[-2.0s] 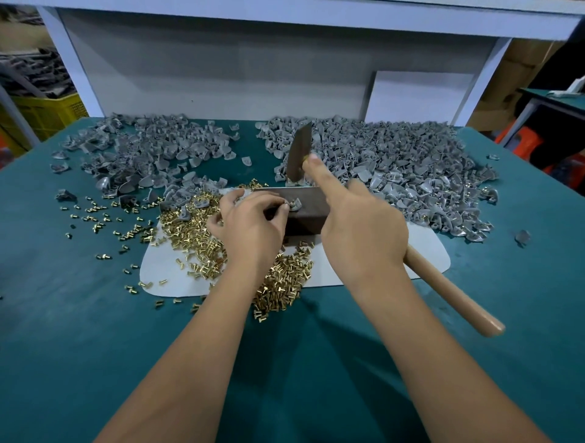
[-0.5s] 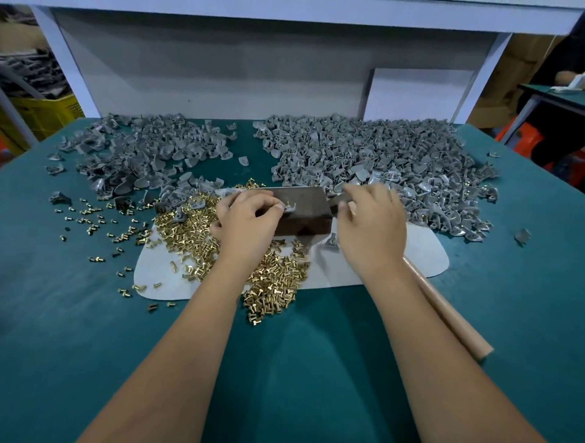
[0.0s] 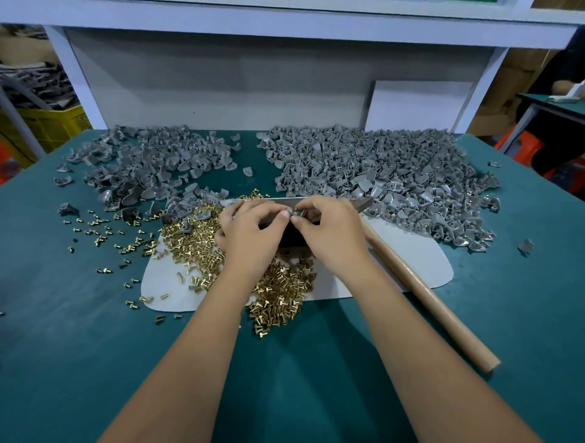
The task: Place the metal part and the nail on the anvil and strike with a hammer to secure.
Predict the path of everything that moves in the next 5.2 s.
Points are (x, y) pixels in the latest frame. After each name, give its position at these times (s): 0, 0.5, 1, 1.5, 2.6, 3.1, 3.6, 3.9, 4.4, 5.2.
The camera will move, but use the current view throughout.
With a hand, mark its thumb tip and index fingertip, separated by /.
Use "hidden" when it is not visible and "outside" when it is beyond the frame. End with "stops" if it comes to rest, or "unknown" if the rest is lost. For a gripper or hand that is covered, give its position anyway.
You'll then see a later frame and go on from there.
small grey metal part: hidden hidden hidden hidden hidden (266, 206) (285, 218) (286, 216) (280, 222) (287, 222)
small brass nail: hidden hidden hidden hidden (281, 227) hidden hidden hidden hidden (292, 223)
left hand: (284, 208)/(291, 212) (275, 214)/(293, 210) (211, 220)/(225, 196) (206, 230)/(215, 217) (209, 224)/(221, 206) (264, 211)/(269, 199) (283, 216)/(290, 211) (280, 208)/(286, 205) (264, 218)/(273, 207) (283, 221)/(287, 217)
right hand: (292, 213)/(292, 206) (330, 171)/(346, 145) (277, 235)/(279, 209) (246, 272)/(240, 248) (286, 224)/(280, 230) (314, 210)/(310, 214) (316, 205)/(315, 207) (304, 216)/(301, 216) (304, 220)/(298, 213) (298, 225)/(289, 180)

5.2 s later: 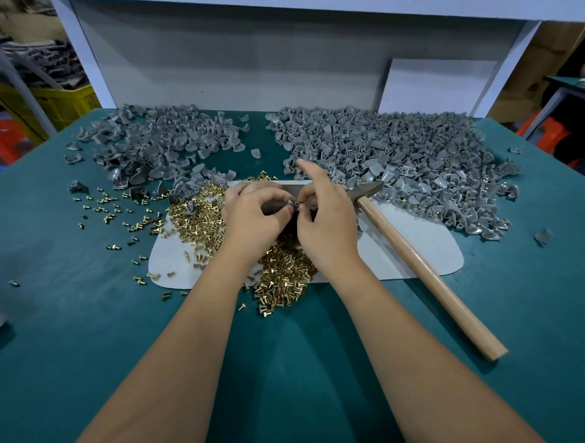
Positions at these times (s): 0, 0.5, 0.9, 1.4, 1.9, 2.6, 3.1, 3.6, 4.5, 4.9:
right hand: (306, 207)/(297, 160) (302, 204)/(306, 151) (298, 203)/(300, 155) (300, 202)/(300, 150) (312, 187)/(302, 186) (301, 201)/(298, 204) (315, 189)/(301, 196) (300, 195)/(296, 201) (354, 193)/(340, 178) (379, 228)/(392, 222)

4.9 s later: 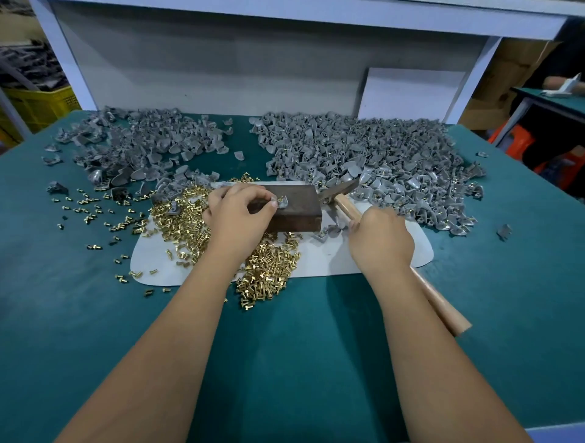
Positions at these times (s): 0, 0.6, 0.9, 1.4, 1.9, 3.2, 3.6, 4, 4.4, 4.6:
wooden-handled hammer: (393, 253) (368, 242) (366, 242) (368, 238) (372, 252) hidden hidden (361, 249) stops
right hand: (356, 225)/(369, 220) (330, 212)/(316, 171) (328, 215)/(316, 174) (340, 203)/(332, 185) (335, 192)/(337, 189) (283, 192)/(279, 197) (292, 190)/(278, 188) (279, 194)/(277, 196) stops

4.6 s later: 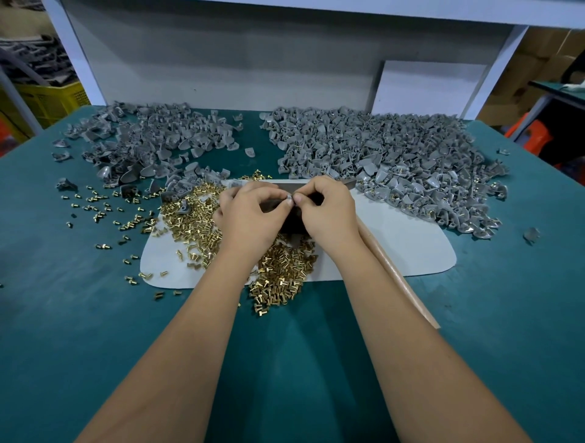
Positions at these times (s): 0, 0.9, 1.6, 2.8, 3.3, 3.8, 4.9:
wooden-handled hammer: (379, 253) hidden (372, 254) (386, 237) (387, 235) (391, 236) (391, 230)
right hand: (296, 195)/(295, 198) (319, 176)/(306, 175) (352, 219)/(365, 229) (350, 201)/(340, 155) (346, 224)/(333, 168) (348, 226)/(337, 172) (351, 208)/(333, 152)

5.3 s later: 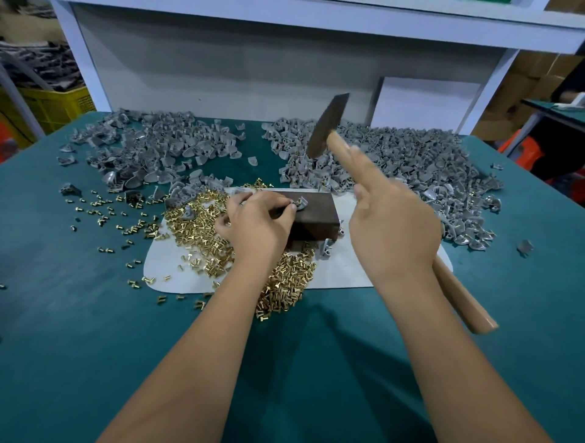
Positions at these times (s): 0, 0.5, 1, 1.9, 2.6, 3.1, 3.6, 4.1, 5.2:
wooden-handled hammer: (398, 220) (408, 255) (411, 259) (401, 254) (402, 250) (403, 232) (414, 264) (412, 275) (412, 275)
right hand: (367, 185)/(357, 132) (380, 220)/(380, 210) (379, 225)/(378, 234) (353, 225)/(335, 169) (353, 220)/(332, 164) (367, 202)/(365, 152) (381, 232)/(378, 232) (296, 212)/(292, 196) (295, 216)/(294, 197)

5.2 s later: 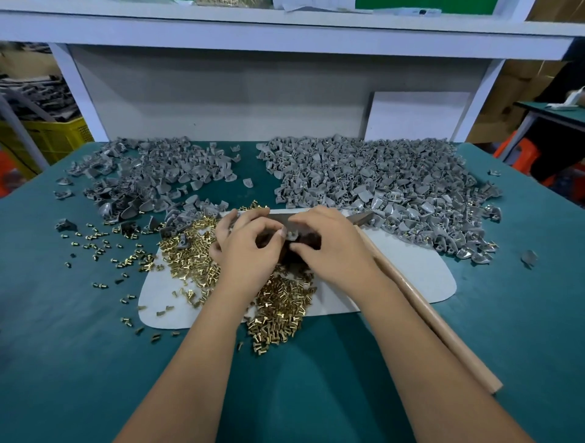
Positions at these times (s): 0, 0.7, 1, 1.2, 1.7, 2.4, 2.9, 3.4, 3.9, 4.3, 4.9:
wooden-handled hammer: (414, 297) (413, 263) (400, 266) (403, 271) (399, 275) (420, 294) stops
small grey metal part: (248, 183) (248, 183) (248, 183) (248, 183) (248, 183) (248, 183) (248, 183) (248, 183) (248, 183) (244, 185) (206, 184)
left hand: (283, 227)/(286, 233) (286, 227)/(288, 230) (286, 229)/(286, 229) (285, 228)/(284, 229) (286, 228)/(286, 228) (282, 227)/(289, 233) (292, 224)/(297, 224) (212, 231)/(213, 204) (232, 195)/(246, 172) (234, 189)/(247, 176) (208, 180)/(207, 179)
right hand: (290, 240)/(287, 221) (361, 221)/(364, 202) (334, 225)/(319, 184) (330, 227)/(308, 189) (327, 235)/(305, 199) (378, 245)/(383, 246) (295, 229)/(289, 223) (322, 187)/(337, 159) (272, 241)/(262, 224) (263, 246)/(253, 241) (282, 244)/(269, 237)

